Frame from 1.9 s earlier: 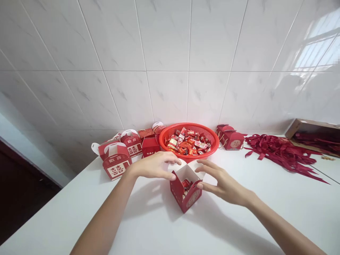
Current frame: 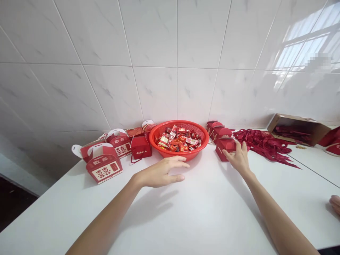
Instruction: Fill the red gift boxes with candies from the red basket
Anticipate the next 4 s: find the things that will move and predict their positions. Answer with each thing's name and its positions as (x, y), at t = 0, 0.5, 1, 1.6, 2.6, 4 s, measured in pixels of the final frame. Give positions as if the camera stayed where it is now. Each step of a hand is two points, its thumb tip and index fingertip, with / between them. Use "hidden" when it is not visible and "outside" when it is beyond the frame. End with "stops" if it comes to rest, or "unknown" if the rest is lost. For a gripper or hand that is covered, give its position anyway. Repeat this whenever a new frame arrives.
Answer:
red gift box with double-happiness label: (104, 164) (104, 164) (103, 168) (176, 183) (191, 184) (188, 180)
left hand: (185, 179)/(190, 168) (133, 135)/(135, 130) (110, 162)/(106, 162) (178, 179)/(175, 188) (183, 198)/(185, 183) (179, 156)/(183, 153)
right hand: (222, 149)/(233, 141) (225, 145)/(238, 135) (207, 157)/(208, 145) (193, 176)/(189, 161) (211, 190)/(197, 160) (206, 156)/(204, 154)

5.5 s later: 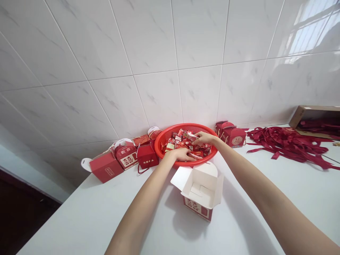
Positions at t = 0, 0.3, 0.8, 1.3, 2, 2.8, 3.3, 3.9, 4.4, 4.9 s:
handful of wrapped candies: (192, 137) (192, 134) (200, 128) (200, 134) (202, 133) (198, 133) (206, 129) stops
left hand: (195, 161)/(192, 160) (201, 157)/(193, 161) (189, 139)/(188, 147) (179, 142)/(182, 134) (191, 160)/(188, 157) (188, 149)/(192, 150) (189, 146)/(194, 146) (189, 161)/(195, 149) (191, 160)/(199, 158) (197, 146)/(192, 146)
right hand: (191, 145)/(193, 143) (189, 140)/(191, 141) (197, 133)/(199, 130) (193, 139)/(197, 139) (200, 135)/(201, 135) (192, 136)/(197, 138) (201, 128)/(203, 128) (198, 128)/(203, 129) stops

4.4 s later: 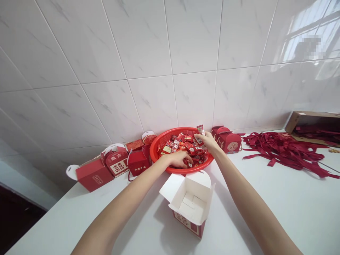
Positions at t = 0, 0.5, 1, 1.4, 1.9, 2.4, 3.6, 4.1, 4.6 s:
red gift box with double-happiness label: (190, 206) (190, 206) (190, 206) (190, 206) (190, 206) (190, 206) (191, 214) (190, 213) (187, 214)
handful of wrapped candies: (200, 135) (199, 135) (198, 136) (198, 136) (195, 150) (194, 138) (181, 192) (185, 203) (180, 209)
left hand: (185, 167)/(193, 165) (191, 152)/(187, 153) (192, 151)/(181, 153) (186, 149)/(185, 146) (181, 155)/(186, 153) (180, 146)/(183, 145) (175, 221)/(175, 196) (173, 224)/(175, 196) (172, 225)/(176, 196)
right hand: (193, 135)/(197, 136) (192, 135)/(196, 137) (190, 137)/(194, 138) (190, 137)/(195, 138) (196, 164)/(196, 152) (187, 143)/(193, 144) (177, 191)/(187, 188) (192, 202)/(186, 199) (194, 220)/(207, 233)

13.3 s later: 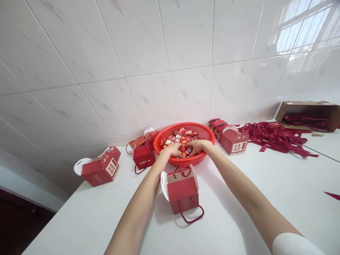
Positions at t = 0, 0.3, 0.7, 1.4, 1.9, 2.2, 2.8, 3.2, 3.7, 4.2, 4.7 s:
bunch of red candy packets: hidden hidden hidden hidden hidden hidden (185, 141) (185, 142) (186, 134) (198, 124) (198, 124)
left hand: (183, 159)/(183, 148) (182, 159)/(181, 150) (181, 160)/(181, 150) (182, 161)/(181, 149) (181, 160)/(181, 151) (180, 155)/(182, 152) (177, 149)/(180, 146) (180, 148)/(183, 149) (183, 139)/(181, 137) (180, 154)/(185, 150) (177, 145)/(183, 138)
right hand: (190, 160)/(184, 146) (191, 161)/(183, 149) (192, 160)/(186, 156) (194, 160)/(192, 156) (194, 160)/(192, 156) (193, 158)/(193, 155) (188, 147)/(188, 146) (187, 145)/(187, 146) (184, 138)/(184, 137) (194, 128)/(197, 127) (195, 127)/(195, 126)

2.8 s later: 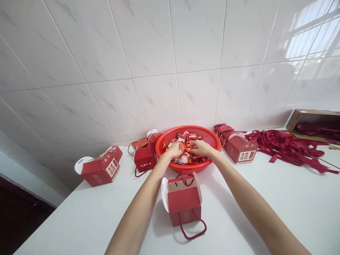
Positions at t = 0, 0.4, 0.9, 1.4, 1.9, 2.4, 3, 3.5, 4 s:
bunch of red candy packets: (189, 145) (189, 146) (190, 138) (203, 128) (204, 128) (204, 128) (197, 133) (195, 146) (202, 145)
red candy packet with white round label: hidden hidden hidden hidden hidden hidden (182, 149) (188, 237) outside
left hand: (180, 153)/(183, 150) (183, 152)/(186, 153) (187, 143)/(184, 141) (182, 158)/(188, 155) (180, 148)/(187, 142) (191, 157)/(201, 158) (186, 148)/(190, 141) (179, 186)/(185, 189) outside
right hand: (192, 151)/(192, 150) (190, 150)/(191, 150) (188, 142)/(188, 141) (200, 132)/(202, 131) (200, 131)/(201, 130) (200, 130)/(200, 130) (198, 128)/(196, 133) (192, 147)/(185, 140) (200, 147)/(193, 136)

